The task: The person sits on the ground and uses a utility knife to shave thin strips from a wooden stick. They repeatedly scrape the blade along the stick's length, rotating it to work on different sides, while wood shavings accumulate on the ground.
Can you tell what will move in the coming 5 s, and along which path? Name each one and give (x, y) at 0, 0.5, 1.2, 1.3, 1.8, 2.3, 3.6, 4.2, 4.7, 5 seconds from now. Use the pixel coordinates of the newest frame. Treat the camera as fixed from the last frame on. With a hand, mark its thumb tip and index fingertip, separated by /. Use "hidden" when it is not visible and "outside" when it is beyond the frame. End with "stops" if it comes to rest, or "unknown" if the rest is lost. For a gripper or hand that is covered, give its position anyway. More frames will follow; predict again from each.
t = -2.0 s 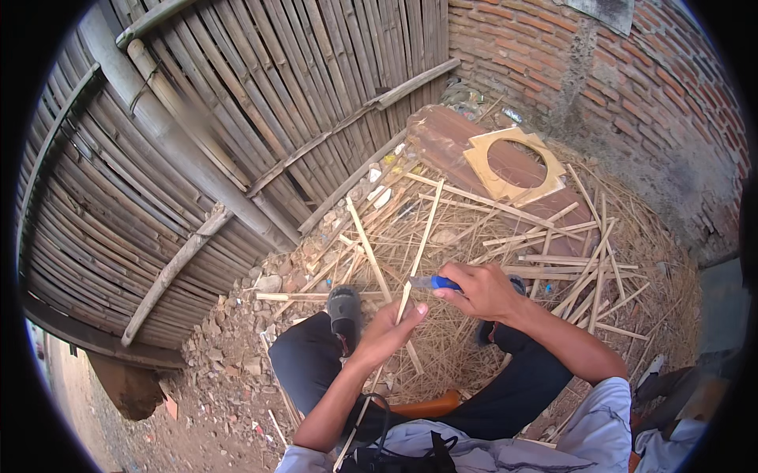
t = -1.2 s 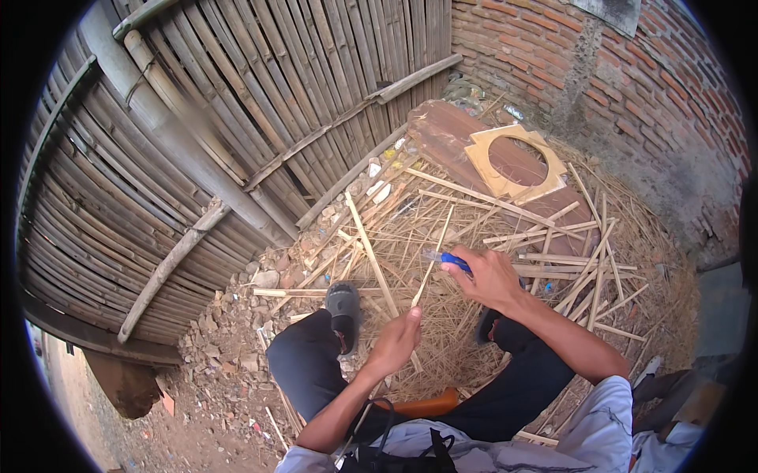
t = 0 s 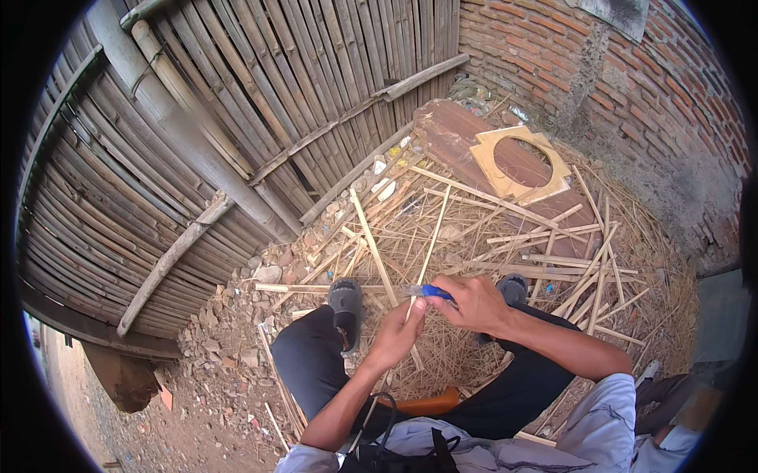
flat bamboo strip: (411, 307) (416, 304) (411, 302) (410, 302) (411, 299) (419, 306) (426, 303) (417, 305) (426, 311) (423, 305)
blue utility knife: (436, 292) (465, 251) (444, 283) (435, 290) (447, 270) (486, 234) (520, 207) (442, 288) (504, 217) (509, 236)
left hand: (420, 300)/(428, 317) (418, 303)/(415, 334) (420, 299)/(422, 311) (420, 299)/(422, 303) (420, 301)/(416, 308) (430, 307)/(426, 314) (429, 310)/(422, 333) (426, 302)/(427, 314) (430, 315)/(424, 332) (429, 308)/(430, 322)
right hand: (430, 300)/(436, 288) (453, 259)/(462, 253) (437, 292)/(443, 280) (431, 299)/(437, 286) (441, 277)/(448, 268) (475, 237)/(483, 233) (508, 205)/(513, 207) (436, 296)/(444, 283) (493, 216)/(500, 219) (507, 213)/(493, 239)

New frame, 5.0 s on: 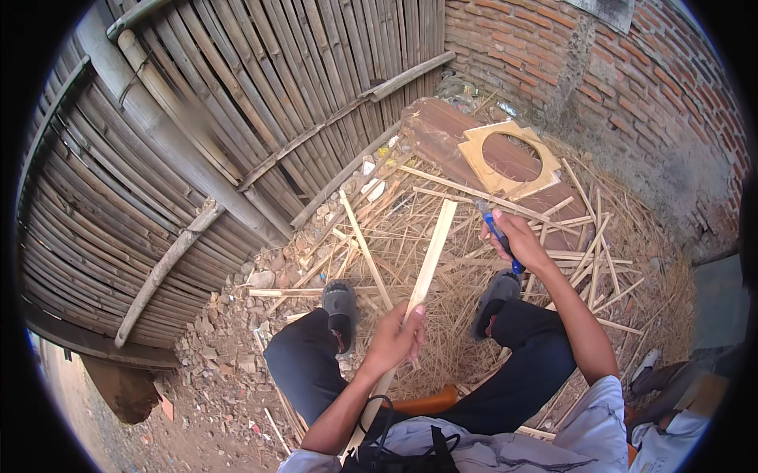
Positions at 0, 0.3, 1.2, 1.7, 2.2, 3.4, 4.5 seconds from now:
blue utility knife: (499, 233) (487, 254) (431, 292) (453, 256) (427, 296) (493, 217) (427, 297)
left hand: (421, 308)/(423, 322) (428, 310)/(427, 324) (419, 303)/(419, 305) (415, 304)/(411, 311) (420, 302)/(413, 310) (421, 307)/(416, 318) (419, 302)/(417, 324)
right hand: (496, 210)/(483, 236) (475, 229)/(466, 254) (428, 300)/(436, 289) (441, 266)/(453, 262) (425, 303)/(433, 294) (482, 220)/(491, 224) (426, 305)/(430, 296)

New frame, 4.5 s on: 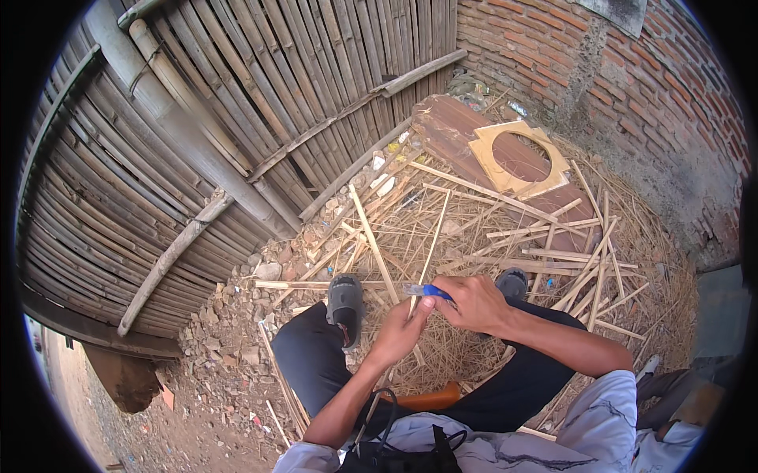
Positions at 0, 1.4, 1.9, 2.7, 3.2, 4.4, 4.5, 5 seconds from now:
blue utility knife: (436, 292) (434, 293) (436, 289) (507, 210) (445, 274) (484, 223) (505, 209) (445, 277)
left hand: (428, 297)/(425, 318) (426, 298)/(420, 303) (424, 295)/(417, 299) (429, 302)/(423, 309) (421, 295)/(421, 324) (429, 304)/(421, 326) (429, 306)/(422, 327) (424, 298)/(420, 305)
right hand: (435, 300)/(439, 291) (432, 300)/(440, 291) (435, 296)/(444, 288) (496, 210)/(501, 215) (436, 281)/(445, 275) (476, 225)/(482, 223) (493, 210)/(497, 212) (437, 285)/(446, 277)

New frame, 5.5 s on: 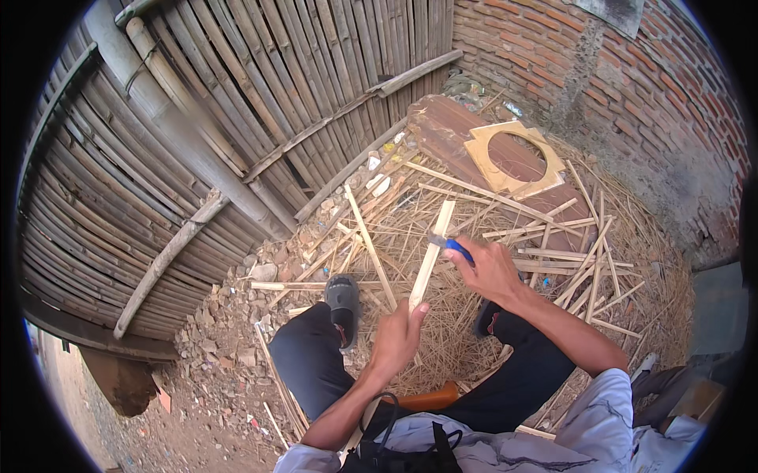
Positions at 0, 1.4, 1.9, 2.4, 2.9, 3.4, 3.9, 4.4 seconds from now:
flat bamboo strip: (416, 300) (424, 300) (420, 301) (404, 296) (417, 310) (404, 331) (418, 358) (434, 343)
blue utility knife: (458, 248) (486, 225) (489, 232) (500, 223) (520, 213) (557, 210) (566, 240) (508, 319)
left hand: (424, 305)/(416, 312) (422, 304)/(419, 330) (427, 302)/(425, 319) (417, 295)/(411, 306) (440, 313)/(418, 294) (394, 355)/(386, 340) (400, 355)/(424, 361) (436, 356)/(434, 349)
right hand: (450, 256)/(458, 252) (477, 222)/(482, 220) (486, 241)/(490, 232) (495, 231)/(501, 227) (499, 207)/(496, 213) (540, 192)/(540, 201) (548, 223)/(540, 222) (496, 322)/(500, 310)

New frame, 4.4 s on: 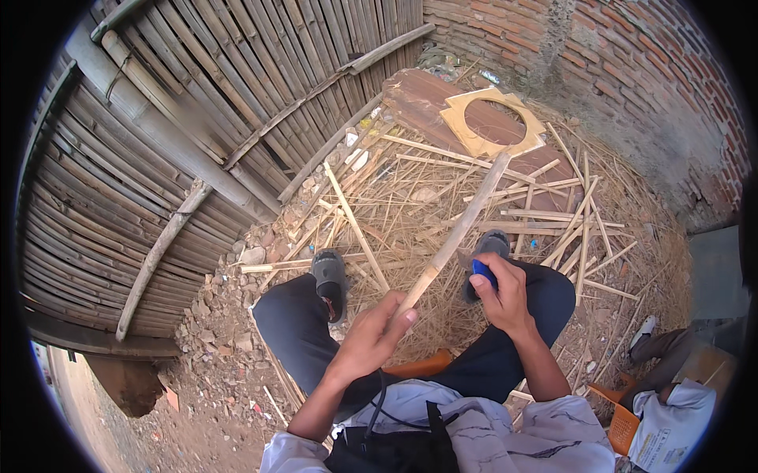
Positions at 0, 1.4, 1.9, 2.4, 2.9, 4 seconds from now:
flat bamboo strip: (410, 302) (394, 309) (405, 308) (403, 315) (401, 313) (354, 320)
blue utility knife: (483, 272) (484, 272) (443, 292) (471, 271) (447, 288) (562, 178)
left hand: (411, 314)/(411, 308) (388, 322)/(385, 325) (402, 317)/(396, 319) (397, 325)/(393, 328) (398, 324)/(391, 325) (342, 339)/(341, 343)
right hand: (470, 275)/(474, 263) (466, 275)/(476, 263) (437, 295)/(447, 280) (458, 276)/(468, 262) (434, 297)/(445, 280) (545, 177)/(551, 180)

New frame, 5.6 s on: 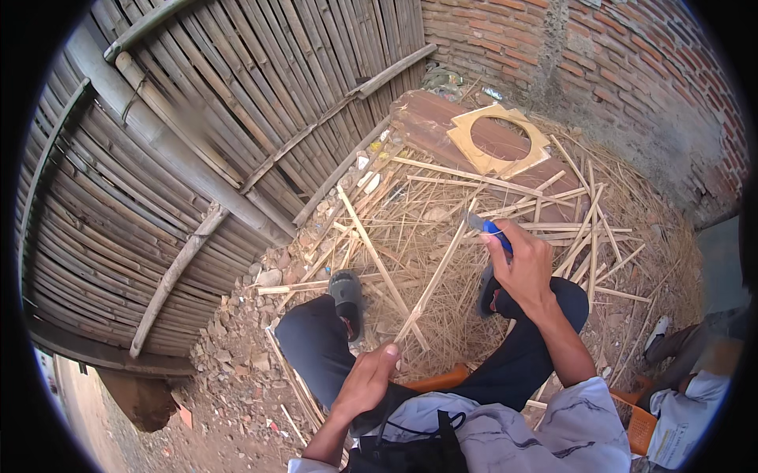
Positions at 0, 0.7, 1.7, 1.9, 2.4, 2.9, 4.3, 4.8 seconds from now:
flat bamboo strip: (404, 331) (395, 331) (388, 330) (390, 331) (379, 324) (356, 326) (402, 306) (406, 303)
blue utility knife: (496, 234) (496, 230) (498, 226) (499, 222) (504, 214) (551, 200) (449, 282) (433, 295)
left hand: (393, 347)/(395, 362) (378, 344)/(378, 369) (380, 335)/(376, 360) (376, 336)/(374, 365) (378, 331)/(370, 352) (344, 332)/(351, 360) (397, 314)/(396, 338) (409, 310)/(399, 314)
right hand: (487, 237)/(495, 227) (486, 234)/(495, 222) (487, 228)/(498, 222) (487, 224)/(498, 217) (491, 214)/(501, 206) (543, 194)/(548, 201) (435, 295)/(445, 277) (421, 306)/(429, 286)

